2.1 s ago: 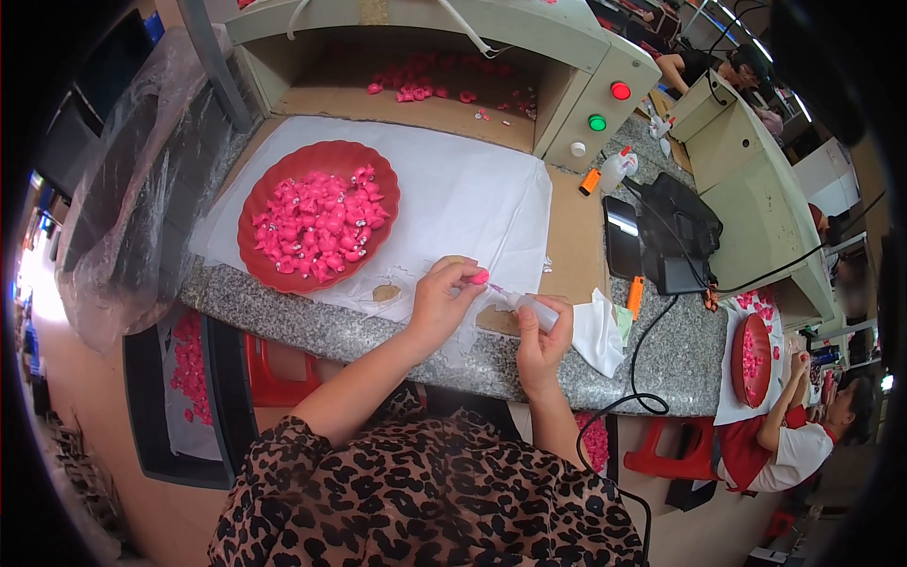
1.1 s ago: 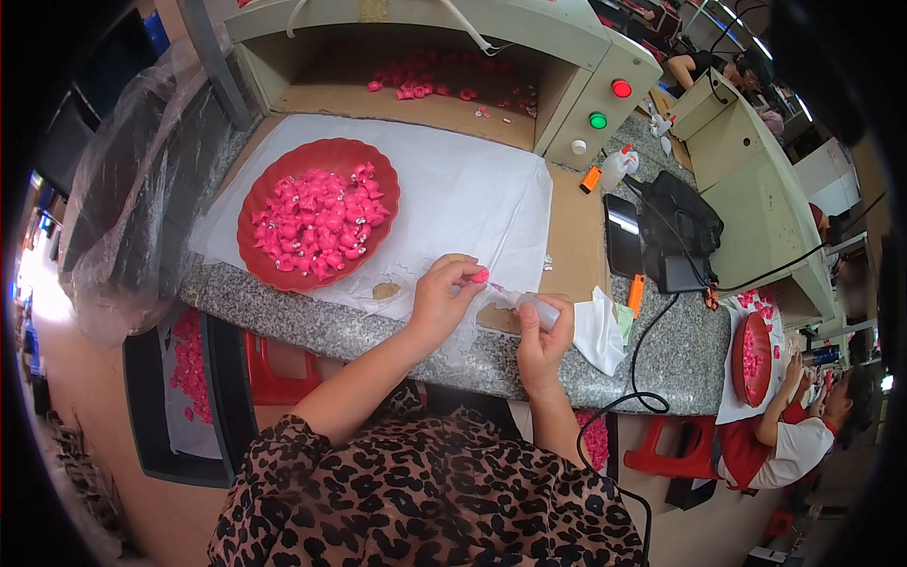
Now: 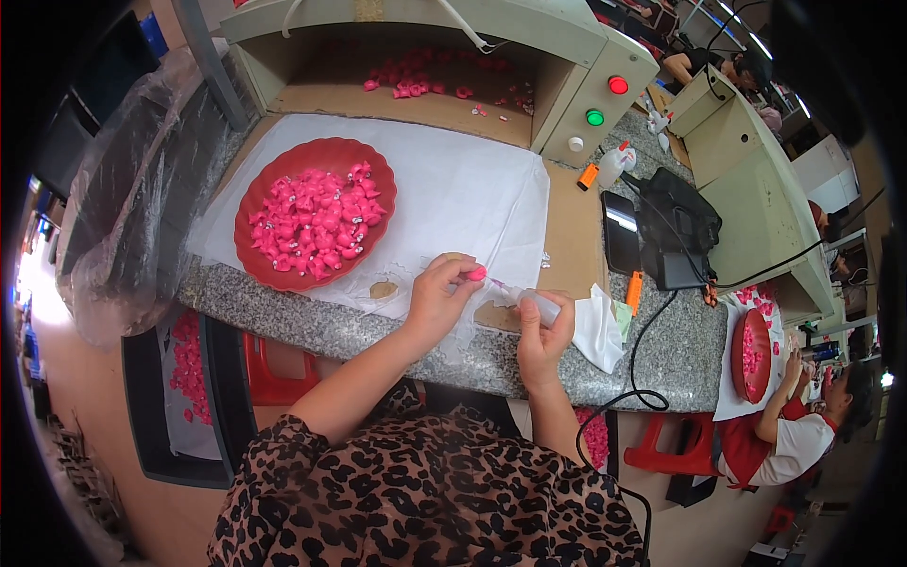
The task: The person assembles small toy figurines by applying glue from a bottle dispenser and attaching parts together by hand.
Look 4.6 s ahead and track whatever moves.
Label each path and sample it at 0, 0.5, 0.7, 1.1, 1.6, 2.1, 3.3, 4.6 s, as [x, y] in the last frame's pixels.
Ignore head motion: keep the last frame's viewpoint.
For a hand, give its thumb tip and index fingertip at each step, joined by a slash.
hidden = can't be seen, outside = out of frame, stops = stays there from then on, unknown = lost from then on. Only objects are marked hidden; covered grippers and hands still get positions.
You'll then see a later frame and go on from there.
glue bottle with needle tip: [537, 305] [556, 298] [552, 301] [548, 302] [547, 304] [545, 307] [542, 311] [584, 297]
white wiping cloth: [597, 329] [597, 329] [597, 329] [597, 329] [597, 329] [597, 329] [597, 329] [578, 328]
left hand: [480, 285]/[480, 271] [477, 284]/[492, 267] [476, 287]/[495, 272] [481, 290]/[497, 275] [480, 291]/[498, 276] [480, 288]/[496, 277] [477, 289]/[489, 275] [486, 280]/[484, 271]
right hand: [528, 304]/[539, 299] [556, 295]/[560, 291] [546, 298]/[551, 293] [539, 298]/[546, 295] [539, 300]/[547, 296] [537, 304]/[545, 301] [531, 309]/[541, 305] [590, 288]/[583, 287]

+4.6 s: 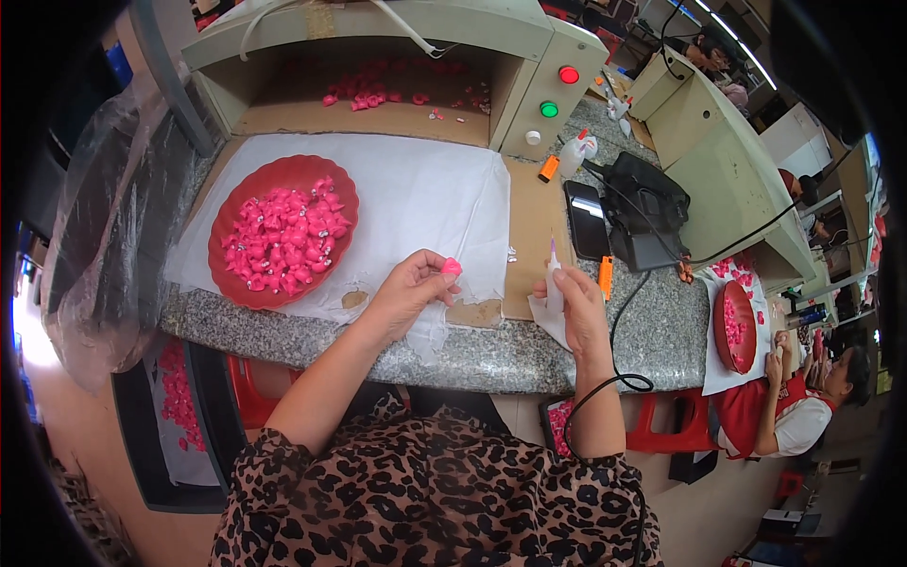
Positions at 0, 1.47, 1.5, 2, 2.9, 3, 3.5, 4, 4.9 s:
pink toy figurine: [451, 268] [460, 286] [460, 286] [458, 285] [459, 288] [454, 285] [468, 293] stops
glue bottle with needle tip: [554, 286] [504, 289] [503, 289] [503, 283] [495, 291] [487, 293] [496, 299] stops
white wiping cloth: [550, 318] [568, 315] stops
left hand: [454, 280]/[452, 271] [464, 296]/[468, 278] [465, 297]/[468, 279] [464, 298]/[465, 279] [462, 296]/[470, 285] [457, 293]/[466, 287] [467, 297]/[482, 296] [471, 300]/[484, 302] [472, 293]/[482, 295]
right hand: [559, 277]/[552, 277] [480, 290]/[484, 292] [480, 290]/[484, 292] [479, 282]/[479, 291] [474, 292]/[466, 297] [466, 292]/[459, 298] [481, 294]/[472, 298] [477, 298]/[466, 299] [485, 290]/[473, 301]

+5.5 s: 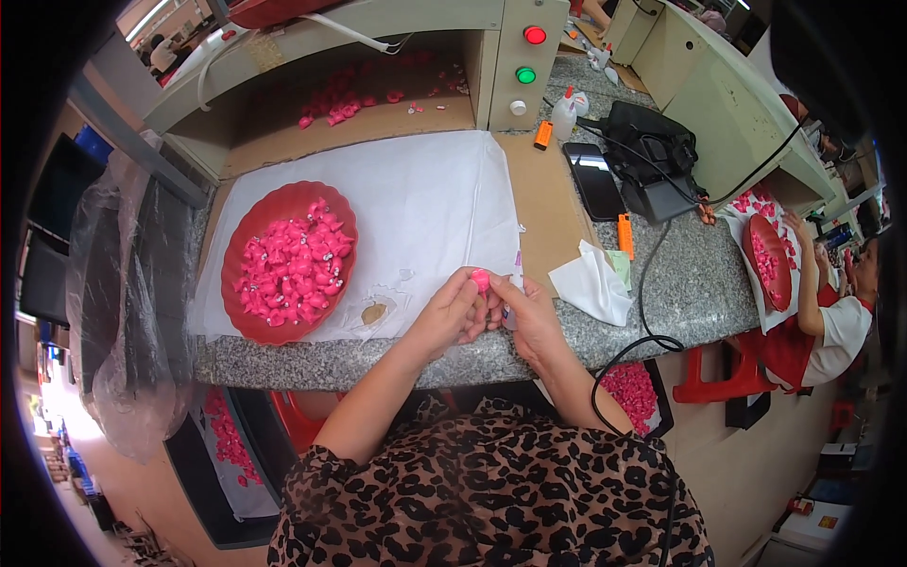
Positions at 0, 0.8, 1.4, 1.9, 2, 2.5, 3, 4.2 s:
pink toy figurine: [480, 281] [393, 293] [416, 325] [439, 357] [434, 354] [422, 350] [413, 350] hidden
glue bottle with needle tip: [512, 301] [513, 322] [513, 331] [513, 333] [512, 332] [510, 331] [507, 331] [505, 323]
left hand: [474, 281]/[493, 287] [363, 290]/[406, 299] unknown
right hand: [498, 279]/[496, 294] [508, 295]/[502, 304] [504, 303]/[504, 310] [503, 304]/[503, 312] [501, 304]/[503, 314] [500, 304]/[501, 316] [498, 305]/[496, 316] [506, 300]/[493, 307]

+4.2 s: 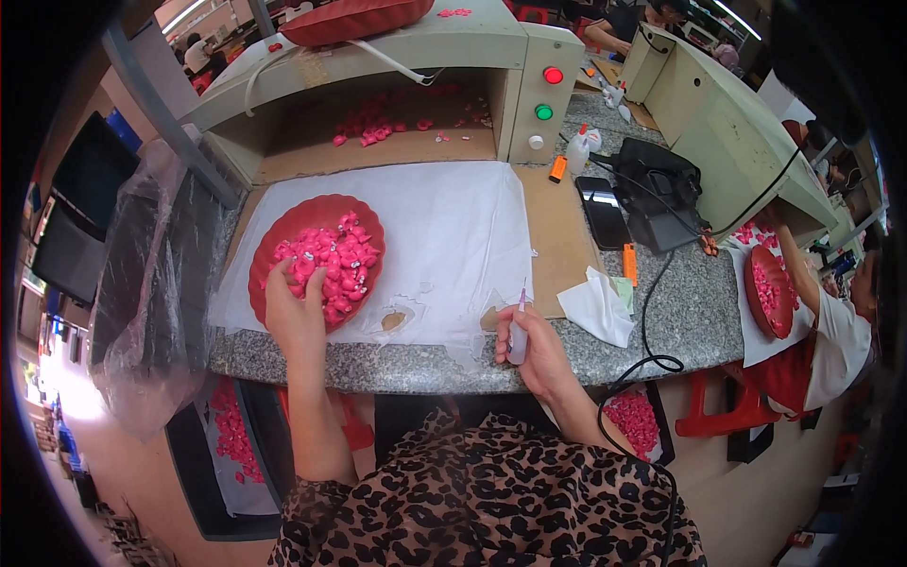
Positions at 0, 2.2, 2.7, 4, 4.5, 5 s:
glue bottle with needle tip: [517, 337] [541, 388] stops
orange lighter: [629, 264] [589, 401] [581, 383] hidden hidden hidden
left hand: [319, 275]/[288, 262] [538, 403]/[542, 379] [541, 408]/[546, 384] stops
right hand: [520, 316]/[507, 322] [594, 385]/[578, 394] [578, 378]/[575, 385] [579, 379]/[586, 382] stops

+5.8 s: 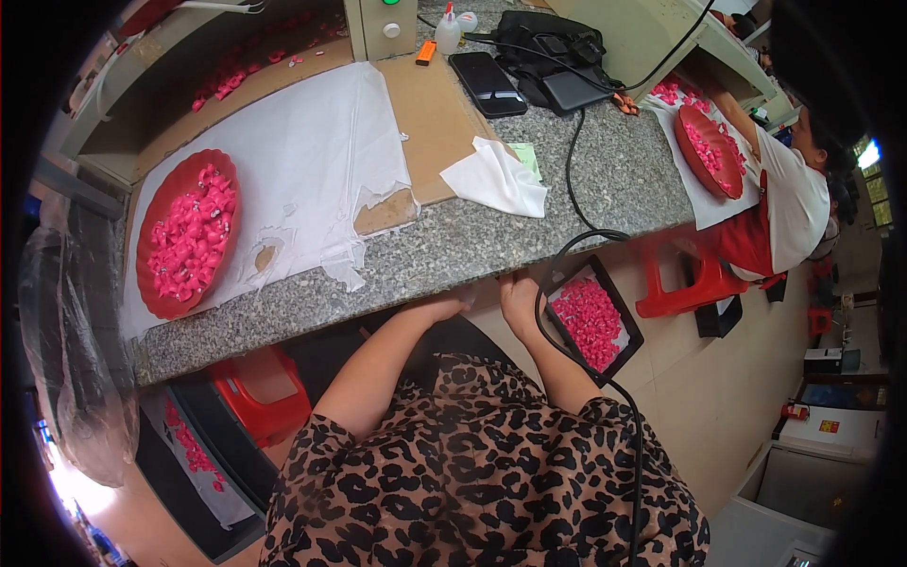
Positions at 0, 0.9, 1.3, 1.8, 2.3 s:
glue bottle with needle tip: [468, 299] [469, 300] [469, 301] [466, 298] [482, 312]
orange lighter: hidden hidden hidden [515, 303] [523, 161]
left hand: [474, 311]/[471, 289] [474, 313]/[475, 286] [476, 314]/[477, 287] [470, 301]/[468, 290] [485, 329]/[489, 305]
right hand: [508, 272]/[514, 278] [509, 271]/[516, 278] [509, 275]/[515, 284] [517, 286]/[514, 297] [511, 174]/[522, 160]

